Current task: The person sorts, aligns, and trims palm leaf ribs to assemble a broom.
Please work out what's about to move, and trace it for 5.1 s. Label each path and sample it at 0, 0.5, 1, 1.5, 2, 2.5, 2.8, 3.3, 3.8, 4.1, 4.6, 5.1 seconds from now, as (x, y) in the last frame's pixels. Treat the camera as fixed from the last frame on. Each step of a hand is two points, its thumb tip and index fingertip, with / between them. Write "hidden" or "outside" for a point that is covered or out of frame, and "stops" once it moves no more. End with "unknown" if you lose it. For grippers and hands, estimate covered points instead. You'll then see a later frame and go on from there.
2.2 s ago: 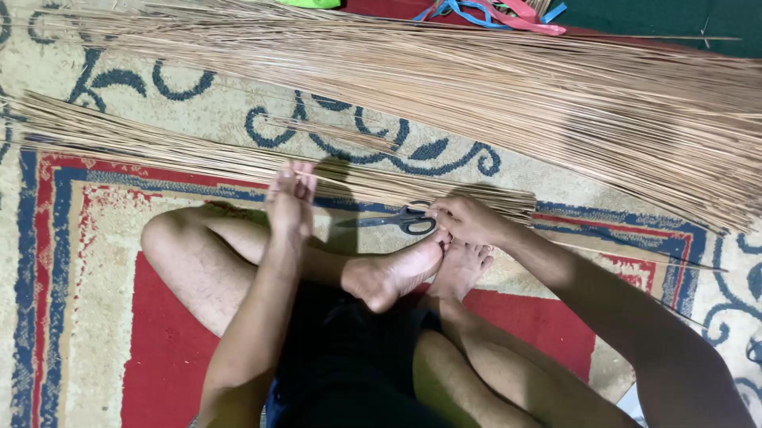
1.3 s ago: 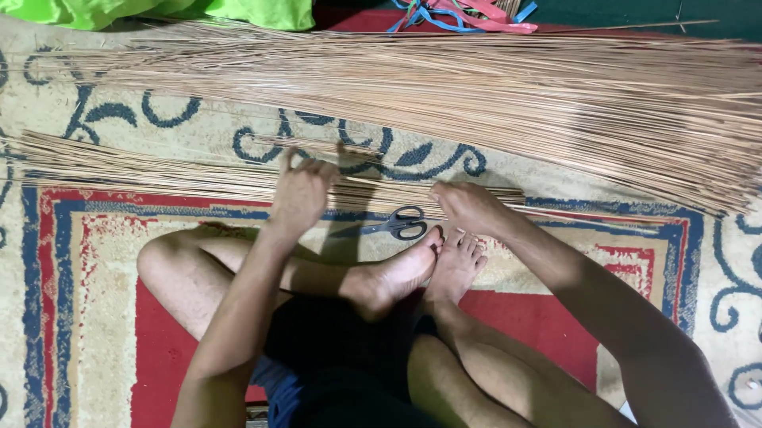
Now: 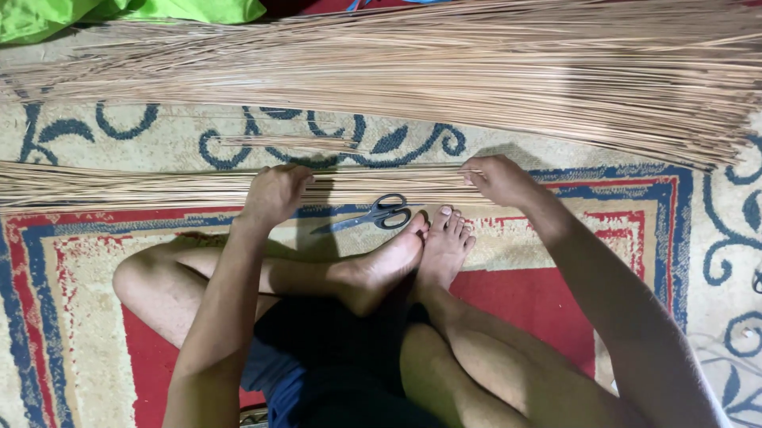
thin palm leaf rib: (256, 172) (263, 175) (257, 172) (199, 104) (189, 75) (183, 78) (183, 85) (184, 93) (196, 148) (215, 140) stops
thin palm leaf rib: hidden hidden hidden hidden hidden hidden hidden (361, 96) (378, 126) (330, 121) (237, 134) (217, 136)
left hand: (303, 183)/(311, 181) (327, 185)/(324, 184) (328, 180)/(326, 179) (345, 117)/(342, 116) (346, 82)/(344, 83) (341, 83)/(344, 84) (339, 68)/(339, 64) (319, 107)/(326, 107) (354, 135)/(361, 137) (310, 135)/(315, 135) (306, 139)/(324, 130) (311, 145)/(321, 137)
right hand: (472, 177)/(464, 175) (483, 185)/(478, 179) (485, 179)/(482, 175) (417, 126)/(417, 114) (398, 81)/(402, 78) (399, 81)/(398, 74) (409, 81)/(414, 68) (422, 104)/(426, 99) (415, 132)/(414, 129) (468, 125)/(466, 122) (484, 122)/(477, 121) (478, 123)/(468, 124)

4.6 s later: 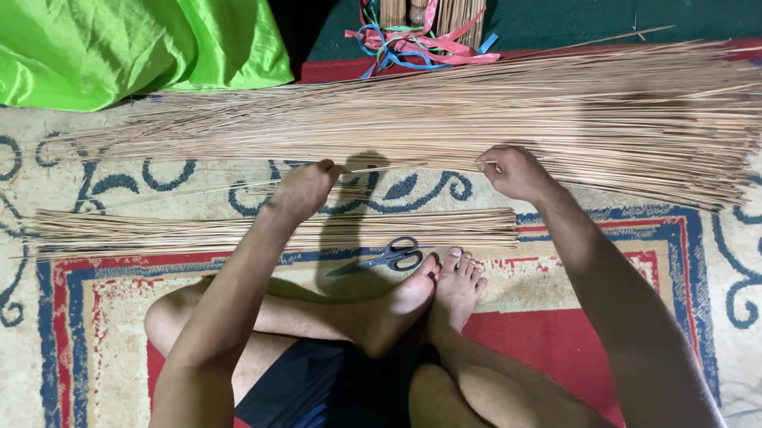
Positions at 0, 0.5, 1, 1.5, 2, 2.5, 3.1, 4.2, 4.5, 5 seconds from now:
thin palm leaf rib: (244, 187) (245, 186) (250, 206) (243, 212) (242, 210) (243, 212) (250, 217) (270, 202) (322, 202) (388, 205)
thin palm leaf rib: (262, 184) (245, 186) (238, 208) (231, 214) (230, 212) (231, 215) (239, 219) (253, 201) (298, 201) (364, 205)
left hand: (323, 186)/(339, 179) (327, 192)/(336, 185) (347, 202)/(356, 196) (362, 206)/(370, 202) (367, 200)/(375, 197) (381, 196)/(385, 203) (381, 197)/(379, 208) (358, 222)/(364, 216) (394, 225)/(400, 221) (372, 222)/(377, 220)
right hand: (484, 168)/(477, 168) (479, 170)/(470, 171) (473, 169)/(469, 163) (466, 174)/(469, 168) (461, 173)/(465, 168) (464, 171)/(472, 164) (457, 172)/(471, 163) (476, 212)/(475, 211) (430, 218)/(429, 217) (454, 213)/(451, 212)

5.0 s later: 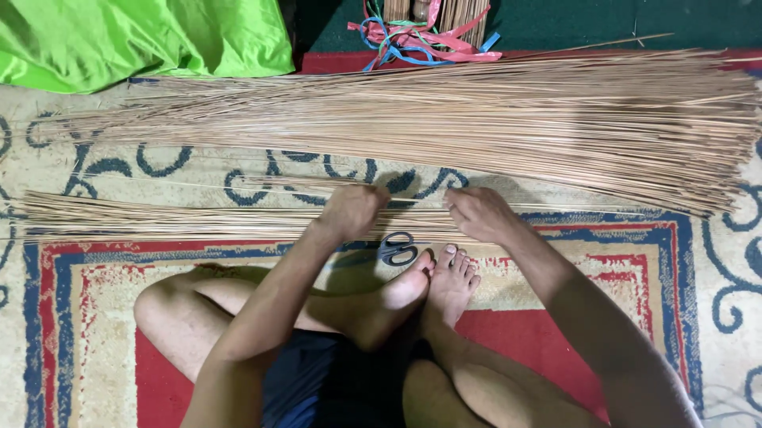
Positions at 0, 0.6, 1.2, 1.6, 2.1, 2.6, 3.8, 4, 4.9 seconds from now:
black-handled scissors: (379, 250) (379, 250) (379, 250) (379, 250) (379, 250) (379, 250) (423, 263) (420, 228) (369, 197)
thin palm leaf rib: (387, 200) (458, 210) (494, 217) (509, 219) (537, 231) (529, 237) (528, 245) (527, 255) (508, 252)
thin palm leaf rib: (363, 199) (435, 206) (471, 213) (491, 217) (520, 228) (512, 231) (510, 239) (509, 249) (496, 249)
left hand: (371, 216)/(376, 214) (361, 219)/(362, 218) (351, 224)/(352, 217) (353, 219)/(355, 216) (381, 218)/(386, 210) (364, 203)/(367, 187) (350, 191)/(356, 180) (356, 194)/(363, 184) (366, 206)/(373, 199)
right hand: (453, 210)/(450, 209) (456, 214)/(453, 219) (454, 218)/(455, 224) (453, 218)/(454, 225) (413, 218)/(409, 224) (411, 214)/(407, 222) (443, 279)/(451, 278) (454, 249)/(444, 238) (404, 214)/(423, 190)

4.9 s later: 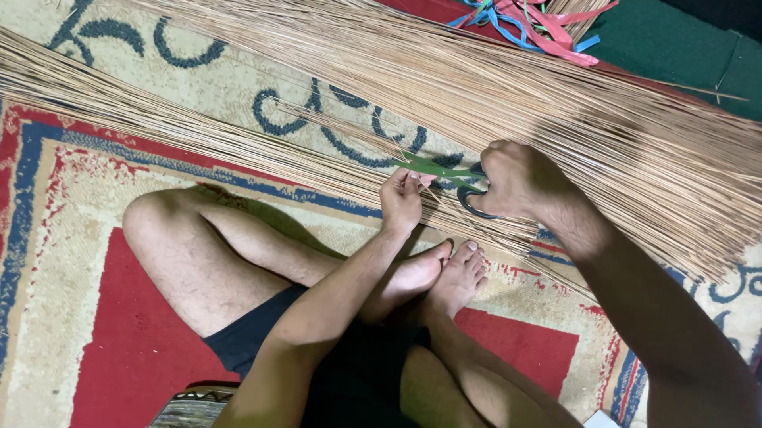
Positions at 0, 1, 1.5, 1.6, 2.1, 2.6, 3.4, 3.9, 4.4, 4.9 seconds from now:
black-handled scissors: (452, 177) (439, 168) (428, 167) (418, 182) (390, 227) stops
thin palm leaf rib: (548, 269) (554, 264) (551, 266) (550, 276) (537, 306) (488, 238) (479, 208) (399, 179) (347, 164) (309, 155)
thin palm leaf rib: (536, 262) (542, 258) (551, 266) (550, 276) (537, 306) (488, 238) (479, 208) (399, 179) (347, 164) (309, 156)
left hand: (411, 176)/(422, 170) (409, 168)/(420, 166) (409, 183)/(419, 174) (405, 201)/(413, 190) (343, 218)/(351, 207) (281, 128)/(254, 131) (365, 183)/(367, 176) (342, 172)/(347, 170) (384, 197)/(391, 196) (405, 195)/(405, 193)
right hand: (474, 204)/(499, 184) (455, 188)/(470, 172) (454, 182)/(462, 167) (441, 194)/(445, 176) (410, 245)/(415, 231) (451, 217)/(446, 222) (468, 214)/(466, 211) (483, 217)/(479, 214) (472, 222)/(468, 218) (517, 232)/(512, 234)

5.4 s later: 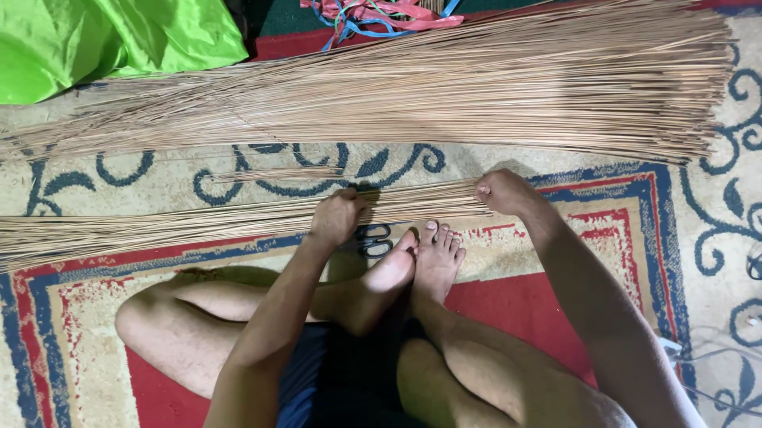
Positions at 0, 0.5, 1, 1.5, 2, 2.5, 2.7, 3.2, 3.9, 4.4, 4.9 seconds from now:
thin palm leaf rib: (256, 210) (247, 209) (222, 208) (200, 201) (180, 162) (161, 154) (158, 149) (155, 138) (171, 147) (175, 182) (191, 178)
thin palm leaf rib: hidden hidden hidden hidden hidden hidden hidden hidden (337, 133) (353, 146) (324, 145)
left hand: (362, 211)/(362, 211) (365, 207)/(362, 208) (275, 151)/(279, 148) (295, 166)/(291, 161) (307, 157)/(307, 162) (291, 134)/(284, 129) (284, 128)/(276, 125) (286, 121)/(276, 111) (309, 149)/(308, 149) (317, 163)/(318, 165) (304, 162)/(308, 163)
right hand: (480, 198)/(478, 199) (481, 195)/(478, 192) (435, 188)/(428, 189) (411, 170)/(404, 170) (388, 152)/(384, 141) (353, 112)/(351, 110) (345, 108)/(342, 106) (342, 105)/(339, 101) (378, 136)/(380, 134) (397, 145)/(399, 143) (422, 132)/(418, 128)

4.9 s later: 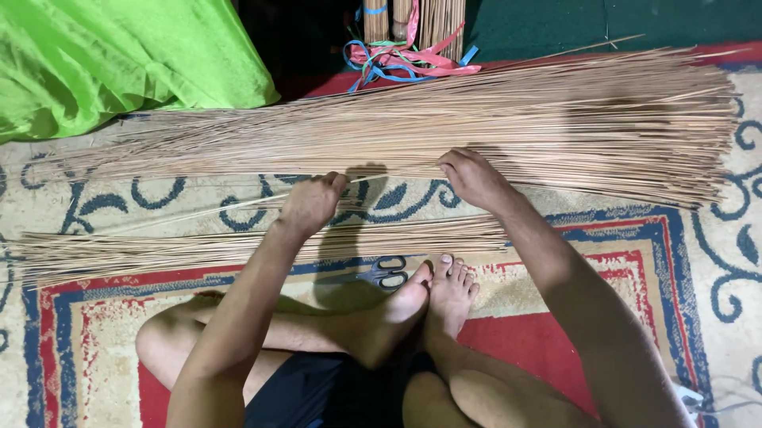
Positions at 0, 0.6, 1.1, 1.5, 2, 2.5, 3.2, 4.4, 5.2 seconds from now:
thin palm leaf rib: (226, 207) (230, 207) (234, 202) (230, 208) (232, 208) (227, 213) (229, 220) (236, 239) (238, 239)
thin palm leaf rib: (351, 180) (320, 187) (282, 190) (242, 205) (232, 208) (227, 213) (223, 222) (230, 241) (226, 243)
left hand: (332, 195)/(335, 196) (335, 196)/(344, 194) (320, 193)/(331, 191) (327, 196)/(336, 193) (330, 197)/(339, 195) (335, 201)/(345, 194) (338, 197)/(349, 194) (360, 193)/(364, 204) (369, 191)/(372, 205)
right hand: (444, 170)/(440, 166) (441, 186)/(427, 154) (458, 175)/(449, 156) (446, 174)/(441, 172) (442, 175)/(436, 174) (443, 181)/(438, 179) (444, 172)/(441, 157) (441, 168)/(443, 157) (448, 166)/(455, 152)

